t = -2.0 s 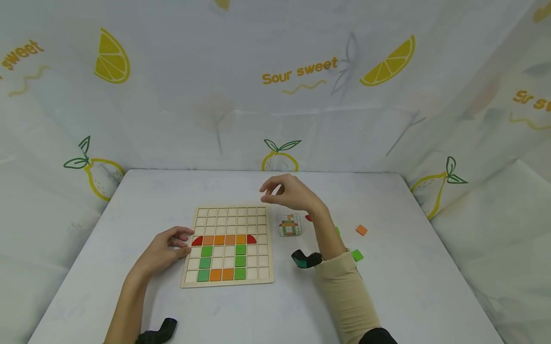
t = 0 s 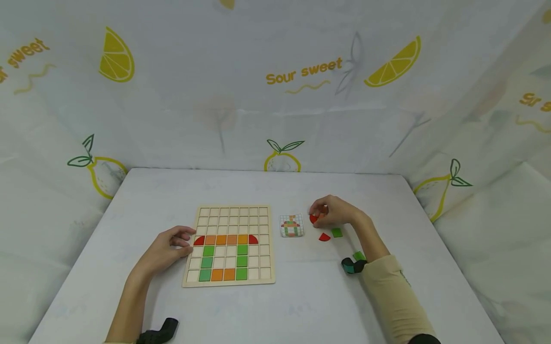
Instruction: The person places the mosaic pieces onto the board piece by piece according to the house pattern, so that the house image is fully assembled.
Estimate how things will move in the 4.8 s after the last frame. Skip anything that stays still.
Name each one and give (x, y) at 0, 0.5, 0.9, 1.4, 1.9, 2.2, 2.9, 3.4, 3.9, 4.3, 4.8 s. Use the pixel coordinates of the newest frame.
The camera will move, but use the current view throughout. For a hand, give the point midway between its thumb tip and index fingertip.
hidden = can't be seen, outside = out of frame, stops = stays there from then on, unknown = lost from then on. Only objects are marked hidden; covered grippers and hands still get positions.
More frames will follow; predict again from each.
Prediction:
red quarter-circle tile: (313, 218) (313, 217) (307, 211) (285, 209) (259, 211) (242, 215) (215, 227) (212, 228) stops
right hand: (319, 222) (320, 220) (313, 215) (292, 214) (265, 215) (247, 219) (220, 232) (218, 232) (220, 232) stops

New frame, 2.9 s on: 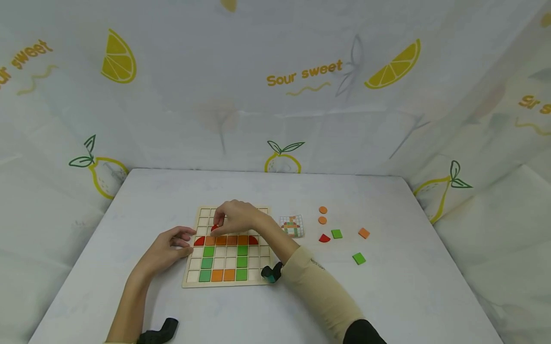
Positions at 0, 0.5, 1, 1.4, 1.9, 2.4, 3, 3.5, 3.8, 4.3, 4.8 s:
right hand: (220, 233) (218, 233) (220, 232) (221, 232) (222, 229) (231, 218) (267, 204) (309, 207) (323, 211) (340, 226) (346, 237)

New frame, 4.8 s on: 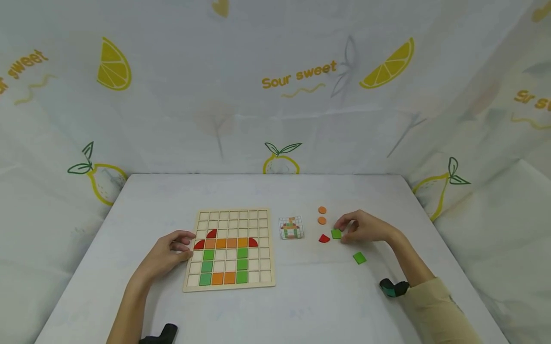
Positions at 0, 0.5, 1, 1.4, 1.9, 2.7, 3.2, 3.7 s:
green square tile: (337, 234) (336, 234) (337, 236) (337, 236) (329, 229) (295, 218) (267, 216) (242, 220)
right hand: (345, 237) (346, 237) (347, 240) (347, 240) (339, 232) (304, 222) (277, 219) (251, 223)

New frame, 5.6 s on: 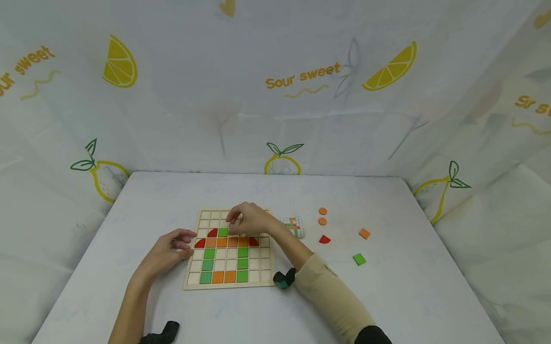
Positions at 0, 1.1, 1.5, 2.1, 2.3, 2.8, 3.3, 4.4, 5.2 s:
green square tile: (359, 259) (359, 259) (359, 259) (359, 259) (359, 259) (359, 259) (359, 258) (348, 239) (295, 217)
right hand: (234, 230) (286, 206) (315, 211) (345, 235) (352, 244) (366, 260) (369, 262) (359, 244) (305, 221)

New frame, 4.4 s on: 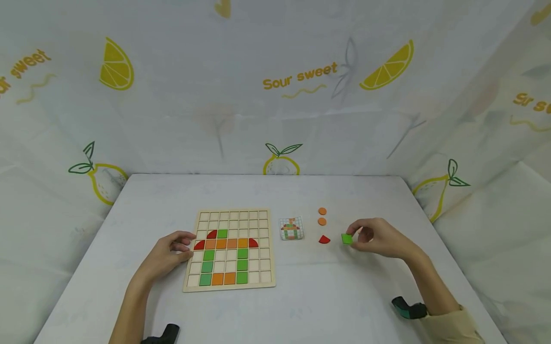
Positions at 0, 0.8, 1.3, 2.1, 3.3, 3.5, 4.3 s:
green square tile: (347, 239) (294, 218) (268, 213) (237, 225) (232, 233) stops
right hand: (358, 244) (304, 222) (278, 217) (245, 228) (242, 235) (246, 232) (295, 214)

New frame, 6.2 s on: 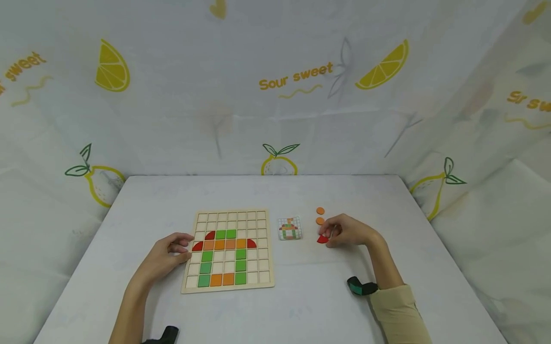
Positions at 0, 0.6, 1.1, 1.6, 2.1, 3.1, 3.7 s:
red quarter-circle tile: (322, 240) (321, 239) (320, 235) (318, 229) (317, 225) (284, 221) (257, 222)
right hand: (331, 242) (331, 243) (330, 239) (327, 233) (327, 229) (293, 224) (266, 225)

